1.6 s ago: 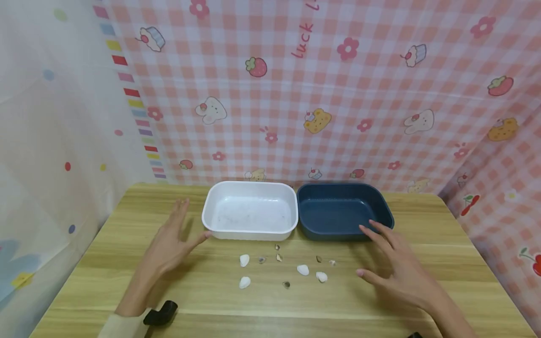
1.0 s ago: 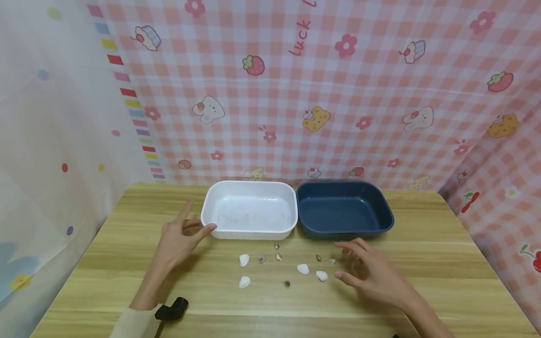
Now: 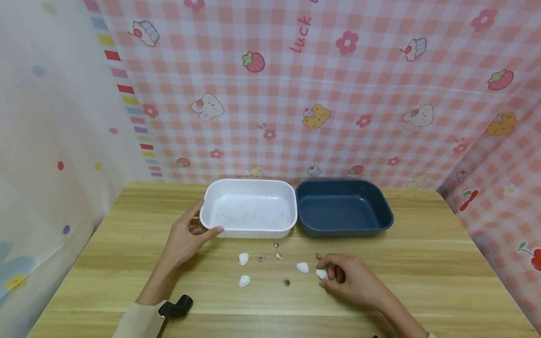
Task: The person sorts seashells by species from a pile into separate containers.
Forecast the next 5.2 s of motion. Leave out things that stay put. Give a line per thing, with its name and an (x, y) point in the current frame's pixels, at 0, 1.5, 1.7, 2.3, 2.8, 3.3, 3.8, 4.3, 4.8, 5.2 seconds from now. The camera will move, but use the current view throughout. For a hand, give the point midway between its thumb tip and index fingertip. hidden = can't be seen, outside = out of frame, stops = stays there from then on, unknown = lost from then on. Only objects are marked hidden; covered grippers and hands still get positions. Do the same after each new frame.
white clam shell: (321, 274) (314, 272) (309, 266) (298, 243) (290, 228) (282, 212) (271, 226) stops
right hand: (315, 272) (310, 270) (306, 265) (295, 242) (287, 226) (277, 211) (275, 205) (280, 210) (287, 224) (294, 239)

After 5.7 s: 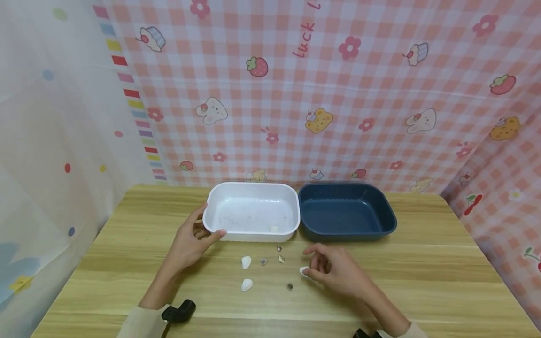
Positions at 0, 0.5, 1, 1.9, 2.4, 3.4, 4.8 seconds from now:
white clam shell: (304, 271) (306, 274) (306, 275) (300, 251) (295, 238) (282, 213) (267, 219)
right hand: (300, 259) (304, 272) (303, 272) (298, 250) (293, 238) (280, 213) (275, 215)

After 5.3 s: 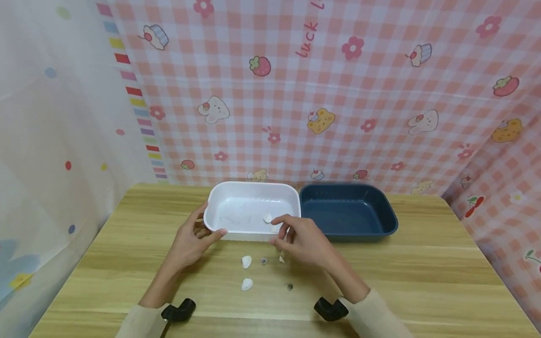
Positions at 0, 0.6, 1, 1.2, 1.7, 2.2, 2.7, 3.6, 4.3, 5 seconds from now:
white clam shell: (247, 284) (247, 284) (247, 284) (247, 285) (248, 288) (246, 289) (248, 291) (248, 281) (264, 248) (279, 218)
right hand: (269, 231) (255, 258) (246, 281) (246, 282) (248, 283) (246, 284) (248, 286) (250, 280) (265, 249) (278, 220)

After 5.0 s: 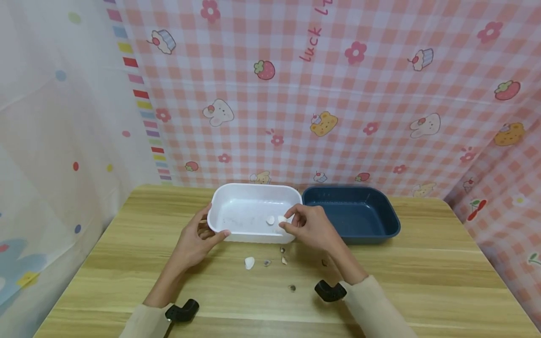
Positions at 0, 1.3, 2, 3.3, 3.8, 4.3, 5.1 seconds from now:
white clam shell: (249, 263) (249, 263) (249, 263) (250, 261) (249, 262) (250, 264) (263, 241)
right hand: (281, 221) (284, 204) (274, 222) (248, 259) (247, 262) (248, 264) (260, 241)

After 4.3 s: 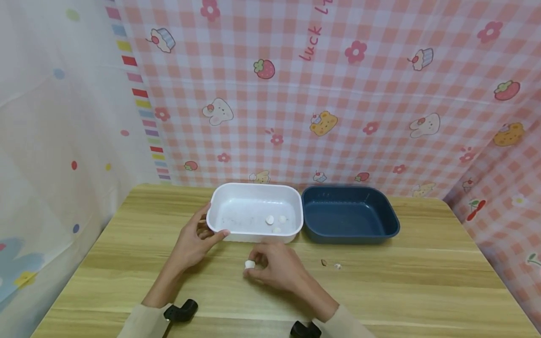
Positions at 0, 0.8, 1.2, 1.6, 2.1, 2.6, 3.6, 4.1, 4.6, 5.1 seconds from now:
white clam shell: (249, 264) (262, 241) (273, 225) (282, 216) (286, 215) stops
right hand: (248, 264) (260, 241) (270, 227) (278, 218) (282, 214) (285, 212) (292, 232) (290, 262) (290, 283) (290, 285)

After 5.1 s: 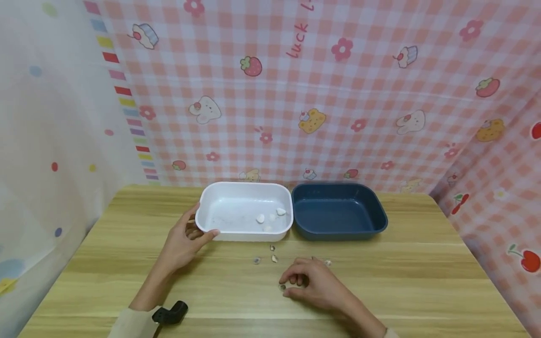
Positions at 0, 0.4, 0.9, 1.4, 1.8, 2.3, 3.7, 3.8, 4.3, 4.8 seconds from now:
small dark spiral shell: (283, 287) (283, 288) (284, 282) (292, 256) (301, 235) (304, 218) hidden hidden (314, 207) (314, 207)
right hand: (280, 283) (281, 283) (282, 278) (291, 254) (299, 235) (301, 218) (304, 201) (305, 202) (308, 212) (310, 229)

